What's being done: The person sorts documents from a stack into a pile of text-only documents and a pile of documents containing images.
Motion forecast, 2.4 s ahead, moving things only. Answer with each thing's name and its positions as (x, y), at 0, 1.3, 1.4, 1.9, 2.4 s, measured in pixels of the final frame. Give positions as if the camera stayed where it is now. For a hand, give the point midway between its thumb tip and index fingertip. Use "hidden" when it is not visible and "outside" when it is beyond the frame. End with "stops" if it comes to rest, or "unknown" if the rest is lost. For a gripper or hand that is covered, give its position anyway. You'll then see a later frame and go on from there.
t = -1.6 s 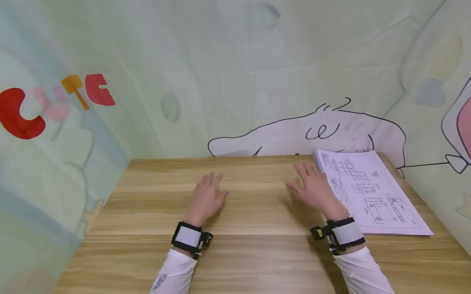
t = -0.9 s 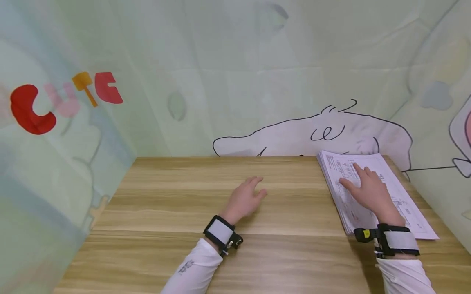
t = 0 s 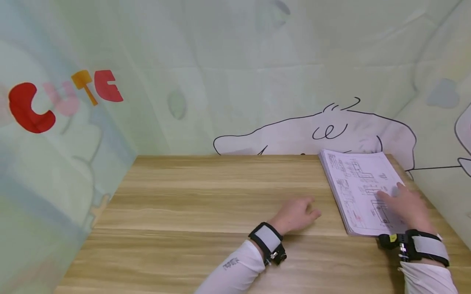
sheet with large technical drawing: (367, 189) (363, 186) (360, 186) (338, 177) (306, 161)
left hand: (322, 204) (345, 206) (342, 205) (317, 198) (285, 185)
right hand: (393, 186) (383, 188) (381, 188) (361, 179) (344, 166)

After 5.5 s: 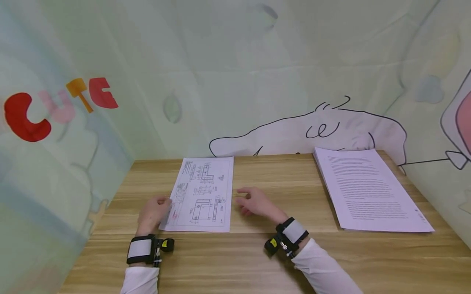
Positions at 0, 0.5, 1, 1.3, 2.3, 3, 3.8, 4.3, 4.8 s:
text-only sheet: (366, 187) (366, 187) (366, 187) (366, 187) (364, 186) (350, 184) (334, 183) (308, 170) (289, 170)
left hand: (174, 200) (201, 183) (241, 178) (255, 181) (279, 188) (299, 196) (317, 194) (291, 185) (271, 188)
right hand: (241, 195) (273, 180) (321, 168) (341, 166) (386, 184) (374, 183) (355, 183) (339, 171) (320, 175)

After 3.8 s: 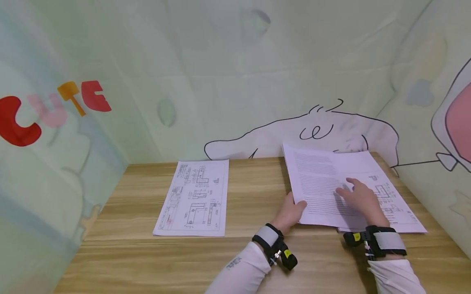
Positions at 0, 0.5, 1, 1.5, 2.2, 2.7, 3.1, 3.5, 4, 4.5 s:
text-only sheet: (328, 185) (303, 172) (284, 172) (273, 184) (272, 191) stops
sheet with small technical drawing: (383, 187) (383, 187) (383, 187) (383, 187) (383, 187) (383, 187) (383, 187) (383, 187) (383, 187) (357, 193)
left hand: (312, 196) (286, 188) (266, 190) (253, 199) (252, 203) (246, 198) (255, 189) (278, 189) (294, 191) (321, 205)
right hand: (349, 184) (333, 173) (314, 177) (304, 189) (303, 192) (308, 184) (332, 172) (362, 169) (375, 184) (381, 186)

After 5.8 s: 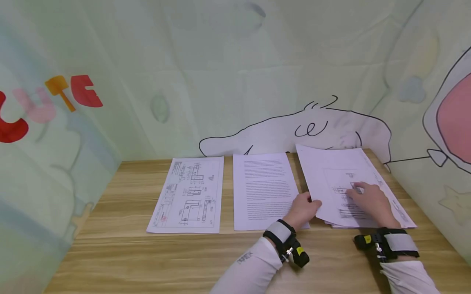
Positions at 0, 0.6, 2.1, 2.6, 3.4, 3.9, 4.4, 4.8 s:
sheet with small technical drawing: (341, 184) (322, 180) (236, 168) (211, 175) (191, 189) (192, 194) stops
left hand: (324, 201) (298, 191) (215, 175) (187, 179) (170, 189) (169, 194) (171, 185) (199, 175)
right hand: (356, 188) (345, 178) (265, 172) (238, 181) (222, 194) (223, 195) (233, 190) (260, 186)

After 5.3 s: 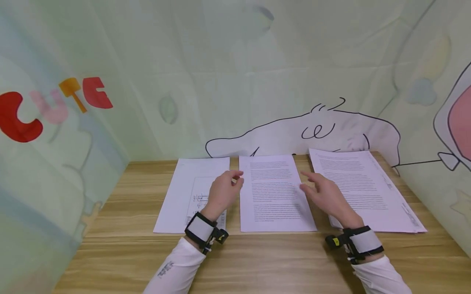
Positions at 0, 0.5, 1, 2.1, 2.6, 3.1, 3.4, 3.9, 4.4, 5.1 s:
text-only sheet: (355, 188) (355, 188) (355, 188) (349, 187) (339, 183) (329, 165) (321, 160) (299, 161) (278, 173) (274, 188)
left hand: (248, 175) (285, 184) (309, 195) (329, 199) (320, 193) (307, 181) (296, 179) (276, 180) (258, 193) (252, 205)
right hand: (306, 179) (342, 170) (367, 177) (375, 182) (369, 180) (362, 172) (346, 171) (325, 168) (309, 180) (303, 190)

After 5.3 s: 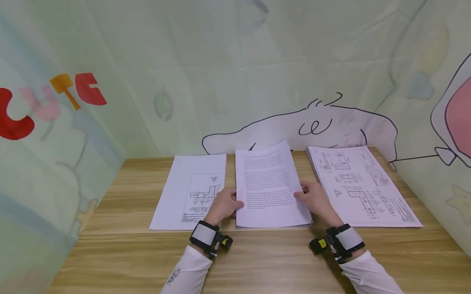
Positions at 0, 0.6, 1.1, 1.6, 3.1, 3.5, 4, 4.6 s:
sheet with large technical drawing: (358, 184) (358, 184) (358, 184) (358, 184) (357, 183) (356, 183) (354, 184) (342, 182)
left hand: (249, 202) (247, 201) (248, 187) (273, 179) (334, 199) (334, 199) (334, 197) (320, 191)
right hand: (300, 187) (304, 187) (319, 176) (344, 171) (370, 181) (370, 182) (367, 185) (356, 185)

